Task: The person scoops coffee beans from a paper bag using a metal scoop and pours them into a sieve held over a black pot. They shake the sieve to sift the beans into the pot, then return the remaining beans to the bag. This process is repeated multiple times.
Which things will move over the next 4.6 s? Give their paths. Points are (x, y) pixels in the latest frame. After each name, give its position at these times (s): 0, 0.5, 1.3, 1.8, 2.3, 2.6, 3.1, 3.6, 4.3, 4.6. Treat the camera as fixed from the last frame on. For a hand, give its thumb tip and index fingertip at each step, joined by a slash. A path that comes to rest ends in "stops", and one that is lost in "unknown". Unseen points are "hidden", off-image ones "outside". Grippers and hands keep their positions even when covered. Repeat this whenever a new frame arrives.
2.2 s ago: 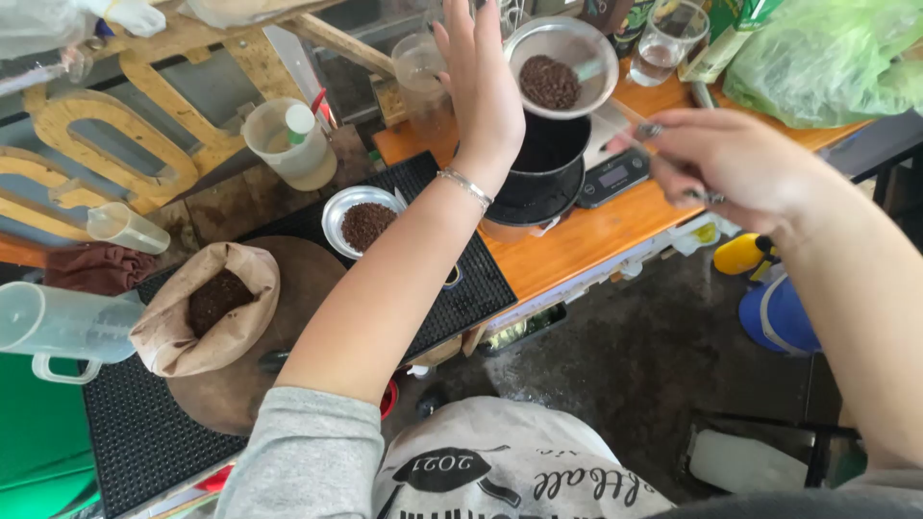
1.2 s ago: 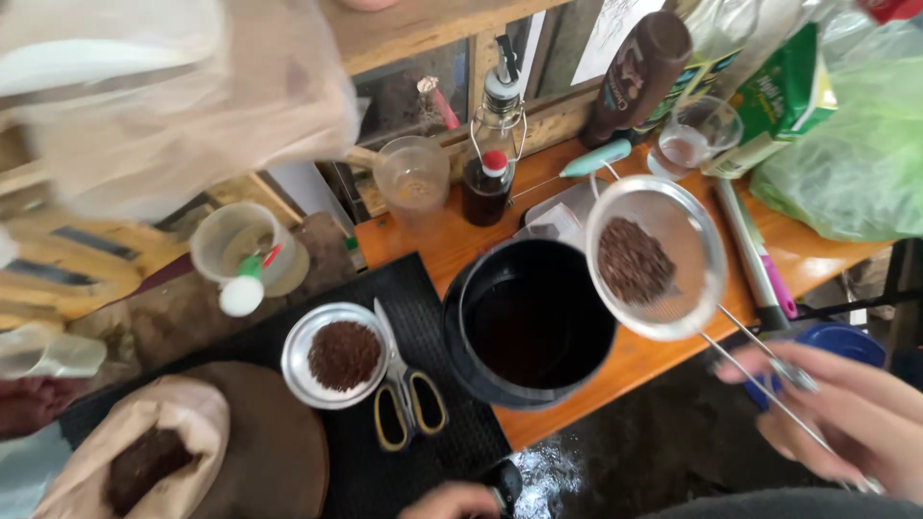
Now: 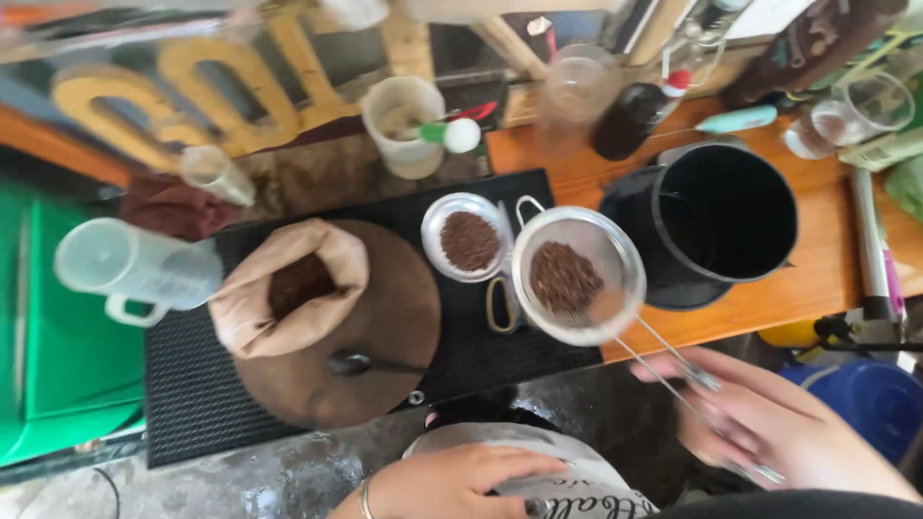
metal mesh sieve with wire handle: (578, 277) (492, 221) (481, 219) (453, 267) (198, 323) (185, 309) (188, 272) (149, 241) (117, 253) (145, 292)
black spoon: (369, 365) (369, 365) (369, 365) (369, 365) (377, 366) (390, 353) (311, 280) (322, 261) (333, 288) (334, 281)
left hand: (529, 508)/(565, 467) (421, 481)/(455, 445) (437, 501)/(462, 458) (462, 345)/(463, 316) (215, 391)/(238, 384) (191, 368)/(203, 369) (234, 334)/(208, 333) (211, 313)/(180, 314) (175, 321)/(163, 321) (137, 361)/(176, 351)
right hand: (696, 389)/(638, 368) (529, 306)/(524, 280) (531, 297)/(524, 267) (496, 350)/(467, 355) (436, 385)/(431, 358) (454, 377)/(448, 364) (382, 294)/(375, 286) (356, 261)/(350, 258) (376, 281)/(374, 270) (393, 284)/(397, 271)

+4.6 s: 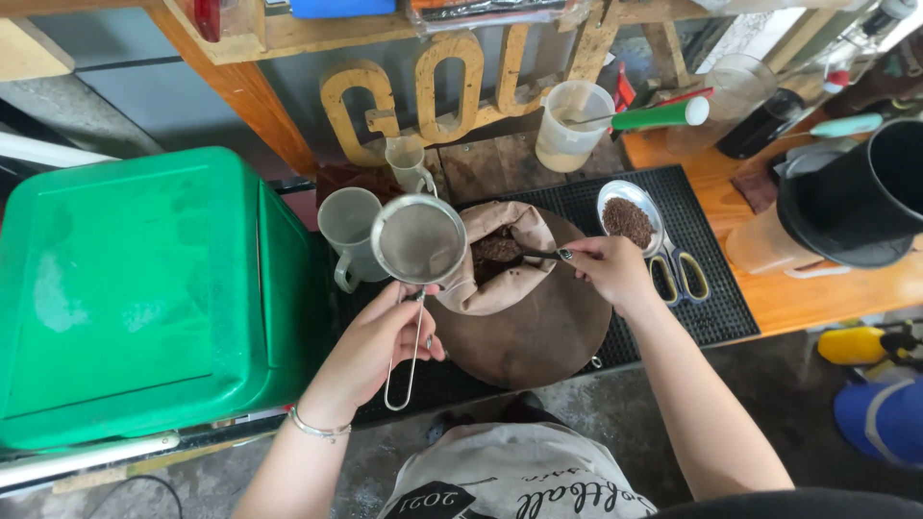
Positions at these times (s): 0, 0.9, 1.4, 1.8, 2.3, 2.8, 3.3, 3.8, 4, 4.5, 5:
metal mesh sieve with wire handle: (420, 241) (640, 227) outside outside outside outside outside outside outside outside outside
black spoon: (525, 252) (677, 221) outside outside outside (627, 321) (574, 271) stops
left hand: (416, 299)/(436, 296) (611, 274)/(621, 276) outside outside outside outside outside outside outside outside outside
right hand: (569, 258)/(569, 249) (751, 240)/(746, 225) outside outside outside (658, 342)/(651, 333) outside outside outside outside outside

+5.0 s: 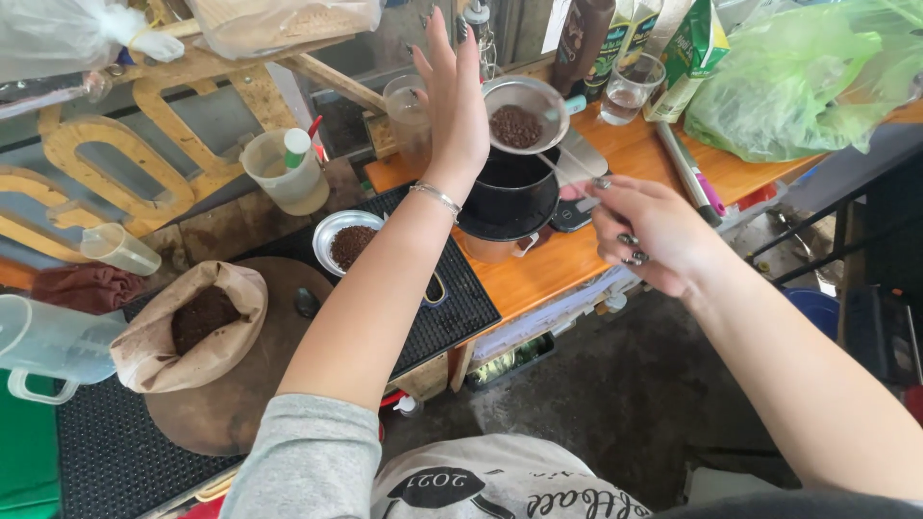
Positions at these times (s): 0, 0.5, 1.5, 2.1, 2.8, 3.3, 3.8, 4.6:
right hand: (586, 189)/(560, 200) (592, 188)/(581, 201) (603, 170)/(570, 179) (599, 177)/(568, 183) (599, 187)/(567, 181) (608, 177)/(577, 164) (603, 181)/(574, 165) (605, 186)/(576, 161)

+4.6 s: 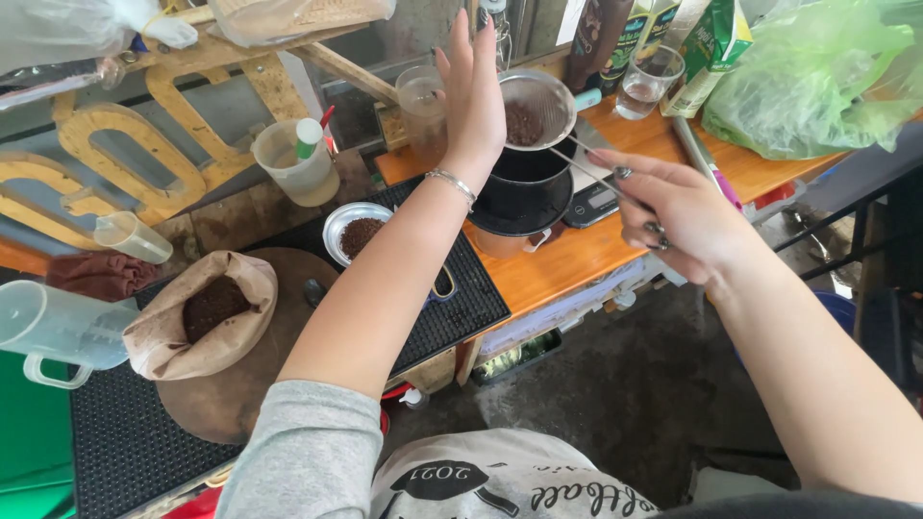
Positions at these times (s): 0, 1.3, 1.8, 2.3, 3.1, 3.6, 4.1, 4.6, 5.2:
left hand: (487, 34)/(463, 7) (490, 36)/(468, 7) (484, 37)/(462, 6) (485, 37)/(464, 7) (467, 35)/(456, 1) (371, 262)/(396, 210) (381, 397)/(415, 369) (420, 426)/(448, 407) (447, 421)/(472, 396)
right hand: (625, 178)/(595, 152) (632, 178)/(600, 152) (635, 174)/(606, 146) (631, 181)/(598, 155) (633, 186)/(602, 159) (616, 201)/(593, 171) (606, 206)/(584, 174) (619, 194)/(595, 163) (623, 182)/(596, 157)

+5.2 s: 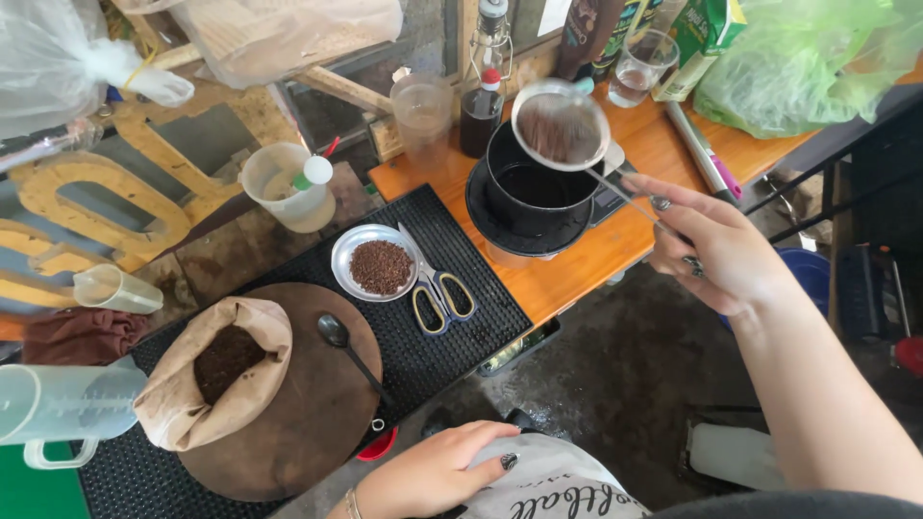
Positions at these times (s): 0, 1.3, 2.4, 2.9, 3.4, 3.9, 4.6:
left hand: (502, 468)/(517, 432) (522, 74)/(483, 19) (508, 59)/(494, 19) (516, 49)/(500, 10) (525, 51)/(508, 12) (523, 51)/(506, 11) (520, 50)/(501, 16)
right hand: (663, 212)/(628, 183) (661, 217)/(620, 190) (663, 214)/(625, 182) (668, 211)/(627, 184) (683, 207)/(641, 178) stops

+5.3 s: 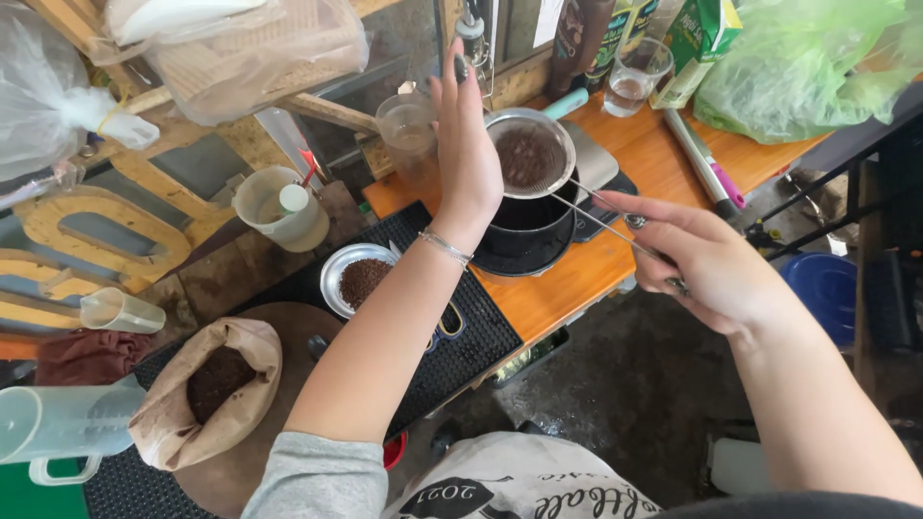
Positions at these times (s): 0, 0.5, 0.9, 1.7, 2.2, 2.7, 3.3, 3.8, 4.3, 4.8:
metal mesh sieve with wire handle: (526, 154) (534, 144) (537, 145) (528, 157) (536, 139) (529, 152) (531, 149) (527, 149) (534, 133) (523, 151)

